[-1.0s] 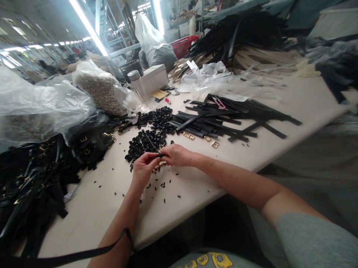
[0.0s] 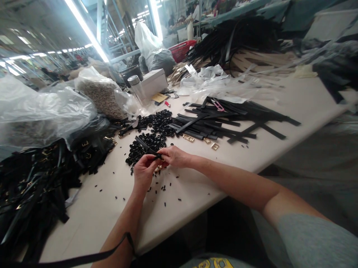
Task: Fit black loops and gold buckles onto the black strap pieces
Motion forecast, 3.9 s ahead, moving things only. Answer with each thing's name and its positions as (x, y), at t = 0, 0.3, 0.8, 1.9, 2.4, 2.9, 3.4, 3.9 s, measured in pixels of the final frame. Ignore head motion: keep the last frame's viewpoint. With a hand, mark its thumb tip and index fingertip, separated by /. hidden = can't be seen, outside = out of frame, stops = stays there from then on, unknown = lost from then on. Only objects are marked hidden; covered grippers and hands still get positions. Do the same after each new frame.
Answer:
black strap with gold buckle: (147, 147) (146, 147) (147, 148) (138, 158) (131, 154) outside hidden hidden
left hand: (160, 160)/(156, 158) (158, 159)/(158, 156) (152, 155)/(149, 155) (155, 158)/(152, 153) (144, 153)/(145, 150) (1, 197)/(2, 202) (135, 159)/(131, 153) (152, 160)/(154, 157)
right hand: (162, 158)/(156, 162) (161, 160)/(156, 162) (156, 155)/(158, 155) (158, 157)/(159, 159) (162, 141)/(165, 139) unknown

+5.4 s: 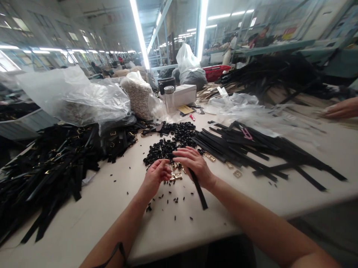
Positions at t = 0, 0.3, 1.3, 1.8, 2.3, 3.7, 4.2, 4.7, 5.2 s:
black strap piece: (196, 182) (189, 167) (182, 167) (183, 168) (183, 171) (188, 172) (197, 168) (193, 169) (190, 169)
small black loop: hidden hidden hidden hidden hidden hidden (158, 163) (163, 165) (170, 166)
left hand: (166, 162)/(169, 163) (173, 169)/(180, 170) (171, 170)/(168, 169) (171, 170)/(169, 171) (175, 170)/(176, 169) (169, 165)/(172, 170) (162, 165)/(161, 165) (165, 163)/(161, 162) (170, 167)/(169, 165)
right hand: (181, 165)/(173, 164) (193, 154)/(190, 155) (177, 171)/(176, 164) (177, 170)/(177, 171) (178, 170)/(178, 172) (175, 172)/(178, 171) (181, 163)/(183, 165) (179, 167)/(179, 169) (177, 168)/(177, 171)

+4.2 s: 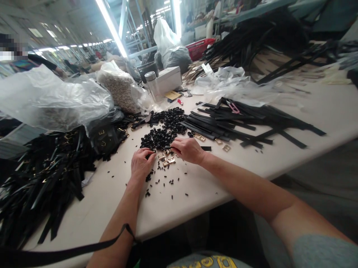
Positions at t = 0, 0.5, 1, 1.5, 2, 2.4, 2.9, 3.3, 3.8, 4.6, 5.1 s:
black strap piece: (187, 150) (183, 151) (180, 152) (180, 153) (179, 156) (183, 156) (181, 154) (188, 149) (186, 151) (180, 159) (180, 160)
small black loop: (151, 153) (154, 153) (160, 153) (162, 154) (165, 156) (166, 155) (168, 155) hidden hidden hidden hidden
gold buckle: hidden hidden hidden hidden hidden hidden hidden (168, 162) (167, 161) (159, 150) (159, 151)
left hand: (155, 154)/(155, 154) (156, 151)/(152, 150) (161, 154)/(159, 152) (164, 157)/(159, 154) (167, 159)/(165, 157) (163, 155)/(164, 154) (162, 154)/(159, 153) (168, 164)/(168, 162) (166, 163)/(169, 162) (159, 151)/(159, 150) (157, 150)/(158, 147)
right hand: (171, 148)/(174, 150) (169, 152)/(170, 153) (167, 153)/(168, 156) (169, 156)/(170, 158) (166, 155)/(163, 156) (166, 160)/(166, 155) (172, 156)/(172, 156) (175, 149)/(173, 148) (172, 152)/(173, 152) (169, 156)/(171, 159) (167, 153)/(169, 157)

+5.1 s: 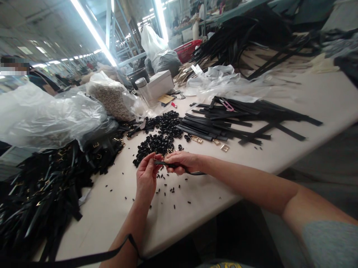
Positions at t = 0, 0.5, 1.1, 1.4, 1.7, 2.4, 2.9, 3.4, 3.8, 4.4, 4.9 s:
black strap piece: (178, 166) (178, 170) (172, 161) (172, 160) (172, 161) (164, 165) (164, 164) (164, 165) (161, 163) (164, 163) (167, 158)
gold buckle: (155, 160) (156, 162) (158, 158) (159, 159) (163, 161) (164, 164) (163, 164) (164, 165) (162, 162) (164, 162) (166, 157)
left hand: (153, 159)/(154, 155) (150, 160)/(151, 153) (154, 161)/(153, 158) (155, 162)/(153, 163) (163, 164)/(160, 158) (161, 165)/(159, 161) (163, 166)/(159, 164) (162, 165)/(159, 164) (160, 164)/(157, 162) (163, 165)/(161, 164) (155, 162)/(160, 157)
right hand: (164, 161)/(166, 164) (162, 162)/(165, 166) (165, 161)/(164, 163) (165, 160)/(164, 163) (166, 163)/(164, 165) (165, 168)/(168, 174) (163, 168)/(170, 173) (165, 169)/(170, 171) (167, 166)/(167, 169) (166, 167)/(169, 169) (169, 158)/(174, 162)

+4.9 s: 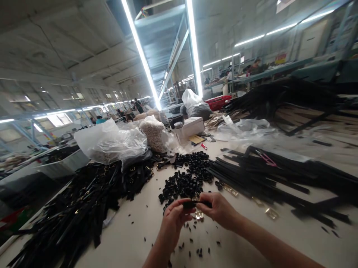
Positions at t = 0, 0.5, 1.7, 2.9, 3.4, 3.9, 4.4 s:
black strap piece: (196, 204) (197, 210) (187, 193) (190, 178) (187, 181) (183, 187) (183, 190)
gold buckle: (196, 203) (194, 211) (191, 206) hidden hidden hidden hidden
small black loop: hidden hidden hidden hidden (175, 208) (185, 204) (187, 205)
left hand: (185, 205)/(189, 200) (196, 213)/(196, 208) (195, 209)/(193, 208) (163, 194)/(163, 193) (175, 210)/(176, 208) (185, 204)/(185, 201) (187, 205)/(184, 202)
right hand: (198, 204)/(203, 211) (195, 215)/(199, 221) (192, 206)/(188, 205) (198, 194)/(201, 197) (197, 198)/(198, 199) (192, 205)/(194, 206) (192, 211)/(194, 214)

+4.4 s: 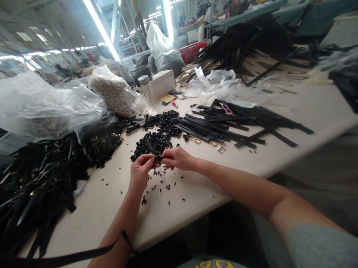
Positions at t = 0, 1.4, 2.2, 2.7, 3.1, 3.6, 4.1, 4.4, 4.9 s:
black strap piece: (151, 147) (154, 147) (144, 157) (145, 158) (146, 153) (148, 159) outside hidden hidden
left hand: (156, 158)/(154, 157) (154, 156)/(154, 155) (162, 163)/(159, 156) (157, 158)/(161, 155) (158, 158)/(160, 154) (155, 157)/(158, 154) (14, 177)/(18, 180) (71, 170)/(68, 168) (146, 156)/(144, 149)
right hand: (161, 162)/(163, 163) (161, 162)/(164, 161) (163, 160)/(167, 164) (163, 160)/(165, 163) (161, 158)/(163, 161) (164, 152)/(166, 153) (178, 132)/(179, 132) (188, 122)/(188, 125) (193, 133)/(194, 131)

